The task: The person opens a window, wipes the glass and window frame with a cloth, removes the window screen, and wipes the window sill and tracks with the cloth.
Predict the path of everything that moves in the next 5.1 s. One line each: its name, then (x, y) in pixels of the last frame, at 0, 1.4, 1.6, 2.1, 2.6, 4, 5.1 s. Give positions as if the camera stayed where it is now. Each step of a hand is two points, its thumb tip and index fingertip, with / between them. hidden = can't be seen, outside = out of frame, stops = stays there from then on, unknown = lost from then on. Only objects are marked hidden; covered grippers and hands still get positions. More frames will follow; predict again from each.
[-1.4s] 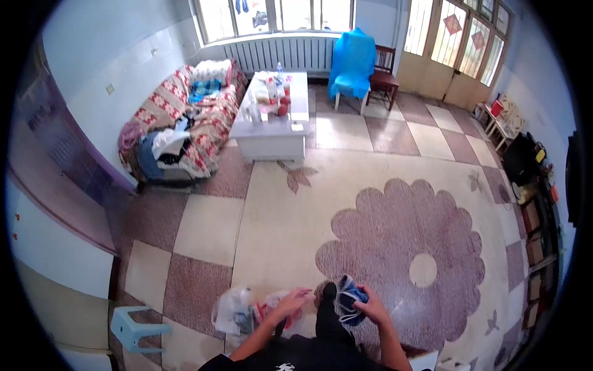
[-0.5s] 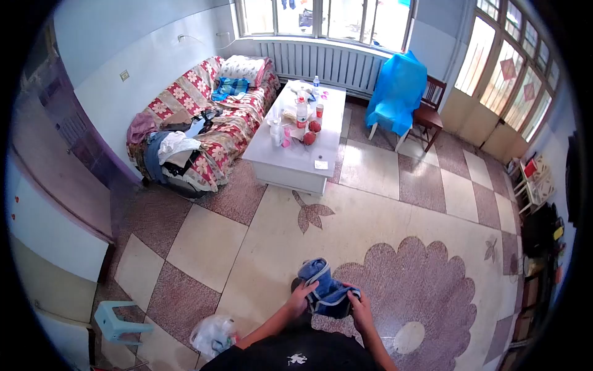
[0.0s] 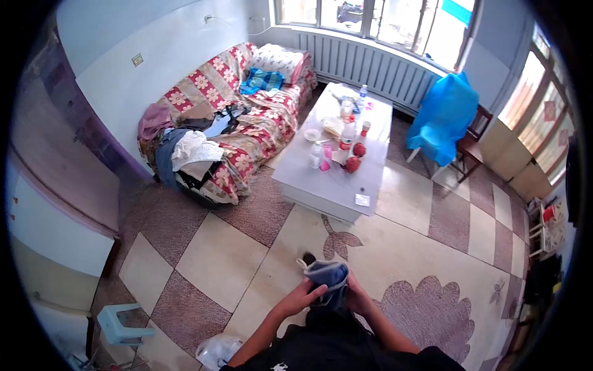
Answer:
blue cleaning cloth: (327, 280) (251, 99) (264, 89) (274, 79) (280, 67) (304, 29) (335, 21)
sliding mesh window screen: (297, 10) (297, 10) (297, 10) (297, 10) (297, 10) (297, 10) outside
left hand: (326, 287)/(324, 273) (245, 106)/(247, 102) (258, 90)/(260, 87) (271, 77)/(273, 81) (280, 64)/(280, 69) (299, 25)/(301, 29) (334, 8)/(332, 7)
right hand: (348, 277)/(338, 264) (250, 95)/(251, 93) (268, 89)/(267, 89) (277, 74)/(278, 78) (282, 61)/(282, 66) (309, 27)/(309, 30) (339, 20)/(338, 21)

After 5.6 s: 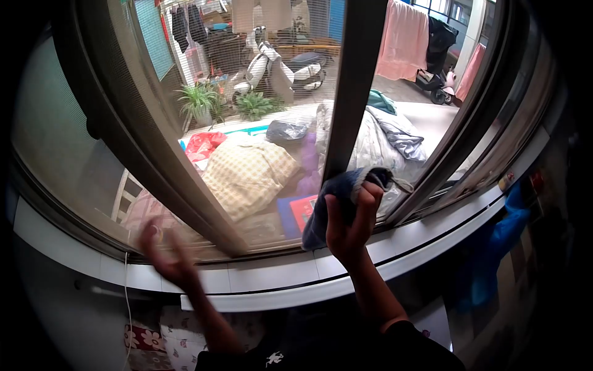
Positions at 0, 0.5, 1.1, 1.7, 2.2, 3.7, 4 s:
blue cleaning cloth: (335, 202) (344, 157) (427, 223) (198, 294) (148, 309) hidden (153, 185)
sliding mesh window screen: (239, 116) (249, 120) (242, 156) (274, 160) stops
left hand: (168, 232)/(157, 223) (97, 239)/(96, 230) (218, 251)/(205, 229) (199, 311)/(207, 287) (140, 306)/(147, 293) unknown
right hand: (329, 195)/(344, 187) (326, 129)/(363, 103) (393, 210)/(421, 183) (201, 294)/(185, 278) (155, 312)/(129, 285) unknown

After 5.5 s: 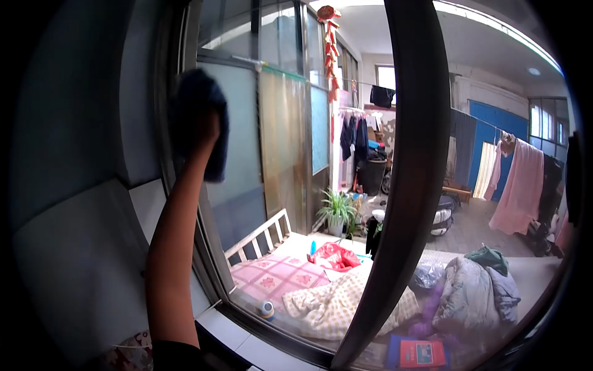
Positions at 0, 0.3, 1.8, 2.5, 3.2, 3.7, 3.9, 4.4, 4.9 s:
blue cleaning cloth: hidden (307, 59) (271, 176) (353, 323) (241, 315) (291, 344) (306, 349) (314, 353) (230, 310)

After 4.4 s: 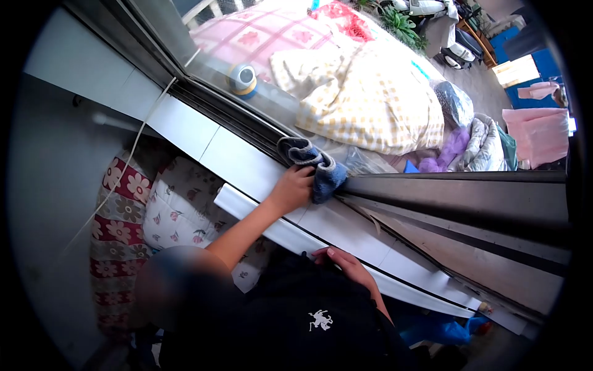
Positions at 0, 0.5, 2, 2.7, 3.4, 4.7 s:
blue cleaning cloth: (315, 165) (188, 92) (202, 236) (273, 255) (298, 252) (456, 292)
sliding mesh window screen: (500, 274) (500, 274) (431, 127) (463, 146) (504, 197) hidden
left hand: (310, 188)/(318, 180) (185, 97)/(184, 90) (186, 232)/(194, 210) (260, 243)/(279, 227) (292, 244)/(311, 234) (501, 301)/(494, 289)
right hand: (332, 250)/(316, 256) (331, 244)/(317, 249) (391, 271)/(393, 266) (424, 260)/(436, 252) (359, 254)/(378, 218) (456, 281)/(436, 264)

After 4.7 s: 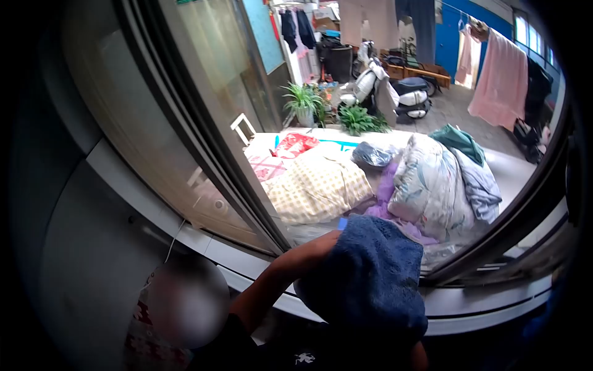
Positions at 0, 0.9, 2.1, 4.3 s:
blue cleaning cloth: (369, 276) (297, 182) hidden hidden
left hand: (358, 240)/(368, 241) (291, 266)/(291, 266) (251, 217)/(236, 214) (248, 217)/(240, 212)
right hand: (400, 277)/(378, 275) (277, 205)/(283, 170) unknown

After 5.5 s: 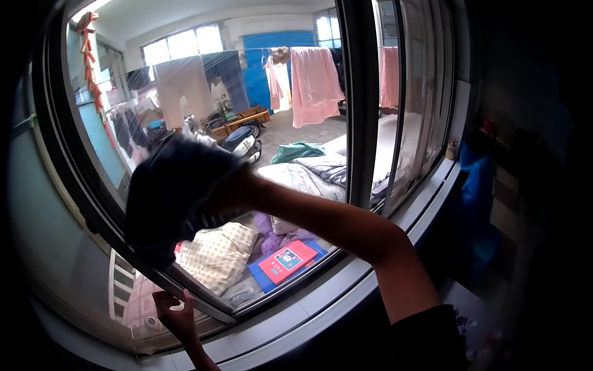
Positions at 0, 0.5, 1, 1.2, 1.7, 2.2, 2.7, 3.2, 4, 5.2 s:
blue cleaning cloth: (181, 195) (204, 221) (323, 247) (292, 287) (257, 305) (343, 254) (353, 264) (390, 214) (364, 221) (371, 202)
left hand: (185, 292)/(174, 297) (187, 298)/(174, 294) (193, 296)/(179, 289) (197, 294)/(182, 289) (191, 293)/(177, 295) (191, 293)/(179, 294) (190, 295)/(178, 298) (257, 292)/(244, 292) (346, 252)/(336, 236) (323, 274)/(318, 263)
right hand: (187, 192)/(182, 175) (193, 242)/(187, 219) (305, 246)/(323, 241) (283, 281)/(296, 278) (253, 317)/(245, 313) (341, 259)/(338, 259) (359, 247)/(353, 243) (386, 214)/(383, 206) (348, 234)/(347, 219) (343, 215)/(343, 213)

